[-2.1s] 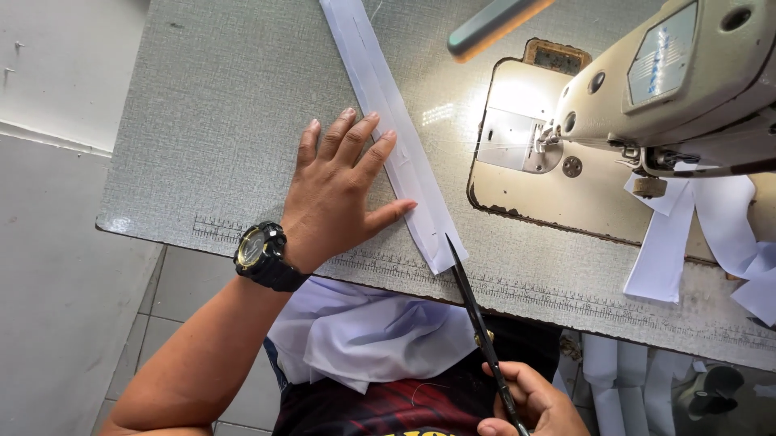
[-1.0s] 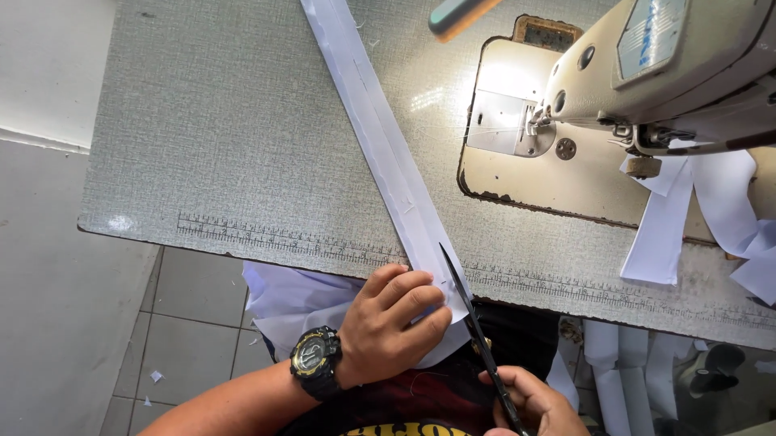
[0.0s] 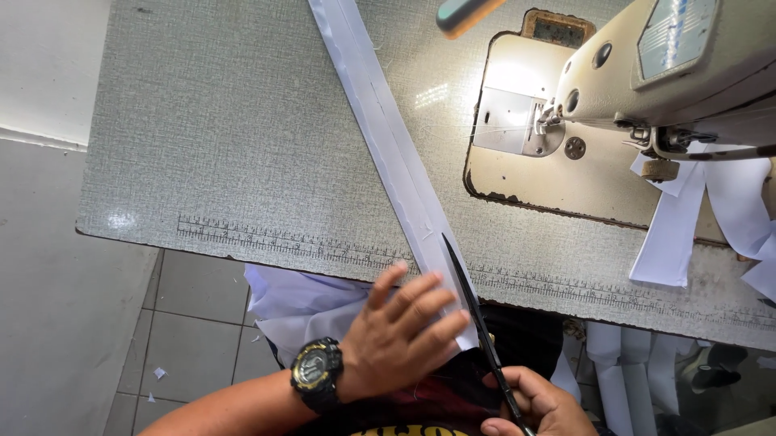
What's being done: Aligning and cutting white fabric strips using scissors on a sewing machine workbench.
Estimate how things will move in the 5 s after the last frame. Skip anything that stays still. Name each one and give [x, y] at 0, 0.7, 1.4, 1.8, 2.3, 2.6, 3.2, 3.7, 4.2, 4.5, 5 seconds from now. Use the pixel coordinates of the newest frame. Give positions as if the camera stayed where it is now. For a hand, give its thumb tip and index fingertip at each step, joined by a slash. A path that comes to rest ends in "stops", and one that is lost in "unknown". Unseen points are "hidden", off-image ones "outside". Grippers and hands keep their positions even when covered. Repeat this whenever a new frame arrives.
black tailor scissors: [484, 334] [476, 314] [477, 321] [472, 308] [476, 312] [473, 302] [473, 301] [466, 288] [463, 274] [470, 310] [469, 297]
folded stitched white fabric strip: [398, 162] [409, 198] [418, 222] [426, 246] [429, 251] [441, 279] [446, 292] [457, 321] [470, 345] [433, 337] [450, 304]
left hand: [457, 334]/[464, 318] [458, 347]/[462, 346] [437, 319]/[438, 317] [453, 357]/[457, 353] [436, 309]/[443, 296] [441, 330]/[449, 329] [437, 304]/[439, 301] [445, 336]/[452, 330] [459, 364]/[463, 357] [431, 295]/[444, 287] [456, 335]/[467, 330]
right hand: [482, 424]/[482, 387] [473, 414]/[474, 376] [484, 412]/[474, 368] [473, 410]/[469, 355] [476, 419]/[474, 366] [476, 416]/[469, 358] [476, 422]/[473, 363] [468, 409]/[468, 360] [460, 394]/[462, 353] [463, 389]/[463, 356] [458, 387]/[459, 336]

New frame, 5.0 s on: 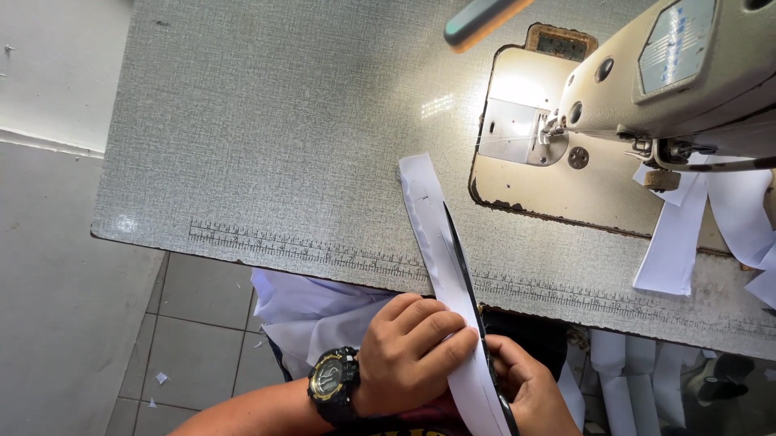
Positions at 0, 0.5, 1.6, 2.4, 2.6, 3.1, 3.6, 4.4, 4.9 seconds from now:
black tailor scissors: [474, 303] [474, 312] [486, 313] [614, 256] [613, 240] [604, 228] [604, 228] [625, 200] [621, 215]
folded stitched white fabric strip: [457, 309] [457, 325] [440, 339] [383, 244] [374, 227] [405, 195] [399, 189] [399, 193] [394, 183]
straight white fabric strip: [675, 231] [675, 231] [675, 231] [675, 231] [675, 231] [675, 231] [675, 231] [675, 231] [709, 189]
wide curled white fabric piece: [744, 231] [744, 231] [744, 231] [744, 231] [744, 231] [764, 228] [774, 231] outside outside
left hand: [463, 339]/[474, 334] [464, 361]/[472, 359] [452, 409]/[449, 404] [361, 264]/[381, 229] [352, 246]/[364, 207] [401, 194]/[393, 151] [395, 200]/[384, 159] stops
right hand: [463, 393]/[464, 342] [468, 391]/[464, 348] [488, 384]/[485, 356] [577, 321]/[620, 247] [593, 294]/[606, 247] [667, 198]/[734, 160] outside [578, 260]/[621, 211] [680, 244]/[711, 226]

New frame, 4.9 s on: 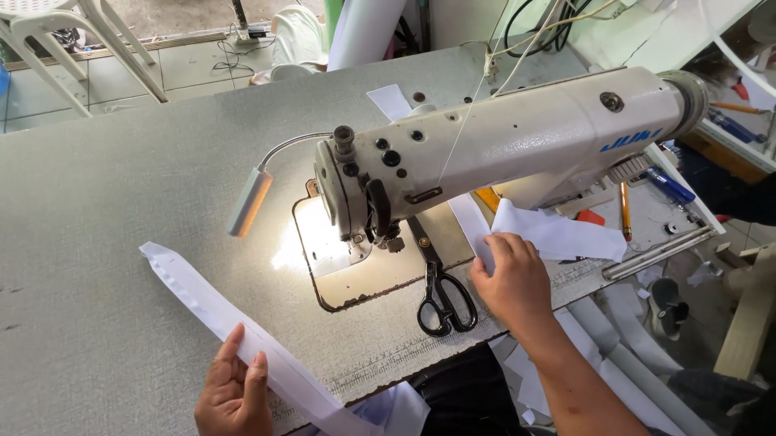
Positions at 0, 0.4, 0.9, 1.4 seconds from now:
folded stitched white fabric strip: [252, 344] [257, 350] [249, 367] [150, 434]
straight white fabric strip: [470, 220] [494, 226] [564, 360] [231, 389]
left hand: [259, 356]/[237, 331] [264, 359]/[241, 333] [246, 374]/[231, 351] outside/[142, 429]
right hand: [481, 262]/[486, 241] [524, 261]/[521, 257] [616, 353]/[604, 351] [302, 412]/[238, 355]

